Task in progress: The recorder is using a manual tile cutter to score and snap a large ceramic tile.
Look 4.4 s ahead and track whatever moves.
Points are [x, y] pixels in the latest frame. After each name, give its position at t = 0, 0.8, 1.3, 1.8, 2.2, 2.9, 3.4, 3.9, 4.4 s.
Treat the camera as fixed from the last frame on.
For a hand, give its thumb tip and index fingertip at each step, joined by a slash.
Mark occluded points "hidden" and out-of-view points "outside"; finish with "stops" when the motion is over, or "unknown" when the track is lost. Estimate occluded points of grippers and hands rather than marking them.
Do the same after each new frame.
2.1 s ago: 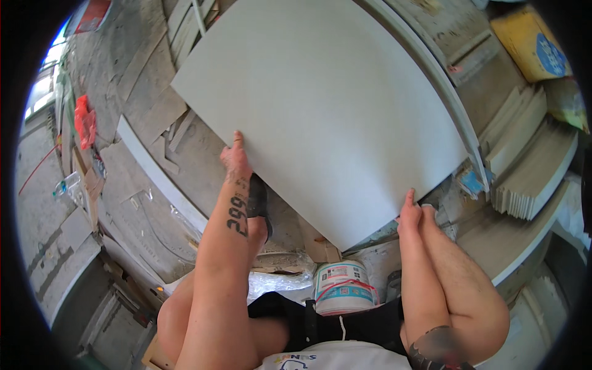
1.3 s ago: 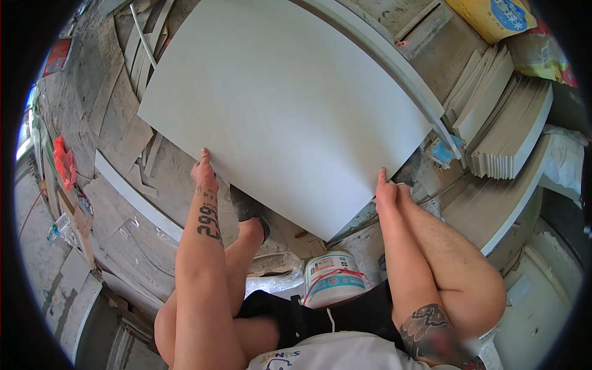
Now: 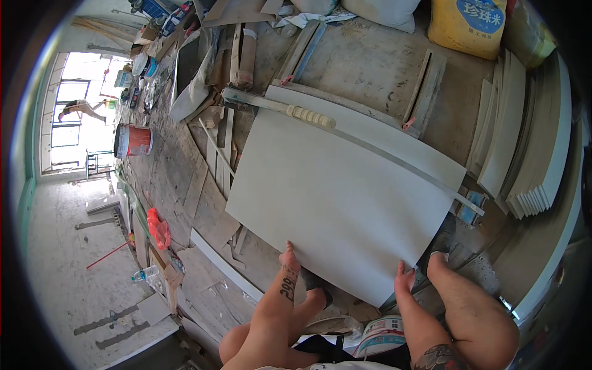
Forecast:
tile cutter lever handle: [282, 108] [282, 108] [282, 108] [282, 108] [282, 108] [282, 108] [282, 108] [282, 108] [265, 108]
left hand: [288, 239]/[291, 250] [290, 240]/[292, 248] [296, 238]/[291, 251] [313, 257]/[314, 264] [335, 269]/[334, 274] [325, 262]/[333, 265] [321, 260]/[332, 260] [322, 263]/[334, 260] [328, 266]/[337, 268]
right hand: [401, 261]/[408, 267] [403, 258]/[409, 266] [406, 256]/[411, 263] [405, 258]/[414, 265] [404, 257]/[411, 264] [401, 257]/[408, 264] [416, 220]/[423, 218] [384, 99]/[396, 94] [306, 114]/[315, 107]

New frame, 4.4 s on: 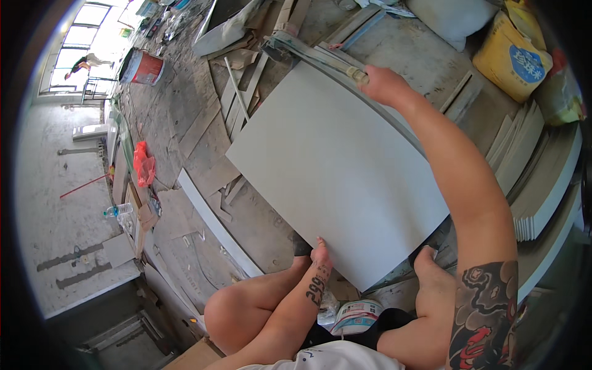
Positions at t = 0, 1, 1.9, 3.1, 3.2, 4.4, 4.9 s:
tile cutter lever handle: [326, 59] [431, 132] [489, 220] [492, 234] [492, 234] [495, 236] [498, 240]
left hand: [318, 237]/[324, 242] [324, 233]/[328, 243] [315, 232]/[322, 238] [313, 230]/[321, 233] [313, 230]/[321, 233] [317, 233]/[322, 237] [309, 229]/[304, 234]
right hand: [361, 80]/[368, 78] [489, 189]/[496, 178] [519, 278]/[527, 270] [515, 285]/[518, 285] [515, 284]/[518, 283] [513, 291]/[517, 287] [519, 288]/[523, 285]

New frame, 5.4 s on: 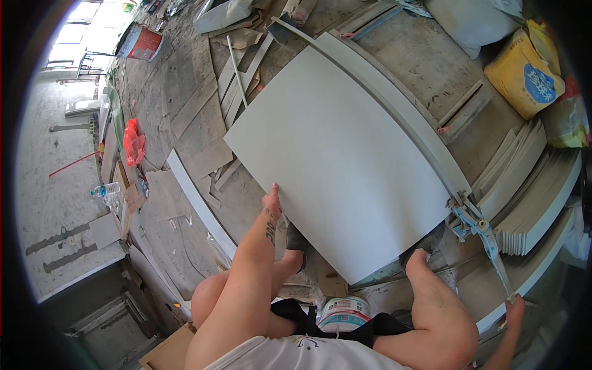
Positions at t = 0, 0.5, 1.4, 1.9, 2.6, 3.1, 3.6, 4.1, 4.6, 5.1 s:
large white ceramic tile: [340, 159] [340, 164] [341, 159] [342, 158] [345, 168] [348, 165] [341, 161] [345, 158] [344, 158] [355, 157]
tile cutter lever handle: [491, 250] [494, 249] [492, 251] [494, 248] [487, 237] [460, 176] [347, 52] [341, 46] [341, 48] [356, 50]
left hand: [274, 185]/[276, 194] [272, 183]/[274, 196] [269, 181]/[272, 190] [269, 184]/[275, 190] [268, 179]/[278, 182] [272, 180]/[283, 184] [271, 182]/[277, 193] [278, 183]/[282, 194] [279, 182]/[280, 195] [292, 181]/[292, 198]
right hand: [509, 301]/[510, 295] [510, 303]/[516, 297] [506, 296]/[510, 294] [506, 300]/[510, 298] [505, 291]/[509, 287] [491, 241]/[499, 226] [396, 94]/[408, 82] [380, 80]/[391, 67] [379, 78]/[397, 51] [397, 96]/[418, 63]

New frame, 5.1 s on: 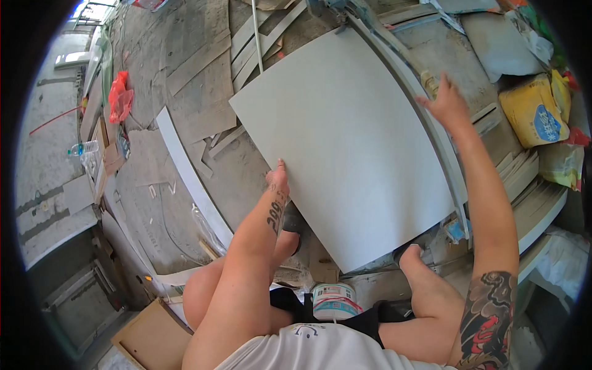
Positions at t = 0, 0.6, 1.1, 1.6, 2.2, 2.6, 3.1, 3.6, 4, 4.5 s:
large white ceramic tile: [350, 143] [334, 142] [353, 151] [360, 169] [359, 168] [360, 166] [352, 162] [346, 150] stops
tile cutter lever handle: [388, 42] [365, 22] [394, 45] stops
narrow white tile strip: hidden [404, 100] [404, 100] [390, 106] [390, 105] [399, 100] [424, 106] [470, 222] [449, 306] [471, 289]
left hand: [281, 160]/[276, 177] [268, 165]/[260, 174] [333, 191]/[332, 178] [337, 257]/[337, 248] [333, 270]/[330, 263] [341, 267]/[338, 259] [342, 266]/[338, 260] [329, 245]/[325, 234] [344, 255]/[343, 243] [331, 254]/[329, 244]
right hand: [418, 95]/[444, 71] [403, 63]/[415, 63] [452, 178]/[457, 171] [431, 170]/[442, 158] [432, 170]/[441, 163] [439, 168]/[445, 168] [479, 147]/[477, 152] [488, 276]/[482, 280] [420, 352]/[409, 351] [439, 321]/[428, 318]

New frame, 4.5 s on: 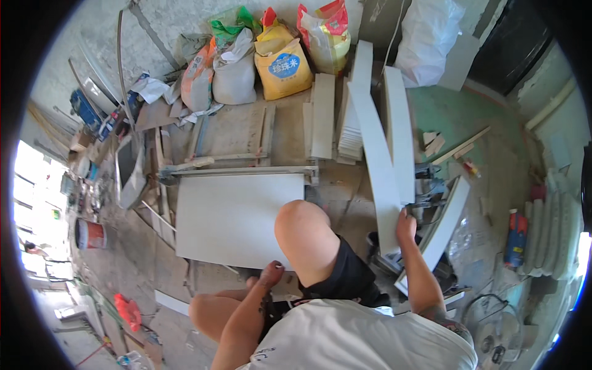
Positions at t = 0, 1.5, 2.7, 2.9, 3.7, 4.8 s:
narrow white tile strip: [379, 166] [356, 99] [355, 86] stops
right hand: [399, 208]/[398, 218] [366, 111]/[369, 119] [341, 257]/[346, 260] [347, 246]/[352, 249] [325, 174]/[334, 178] [263, 199]/[268, 197]

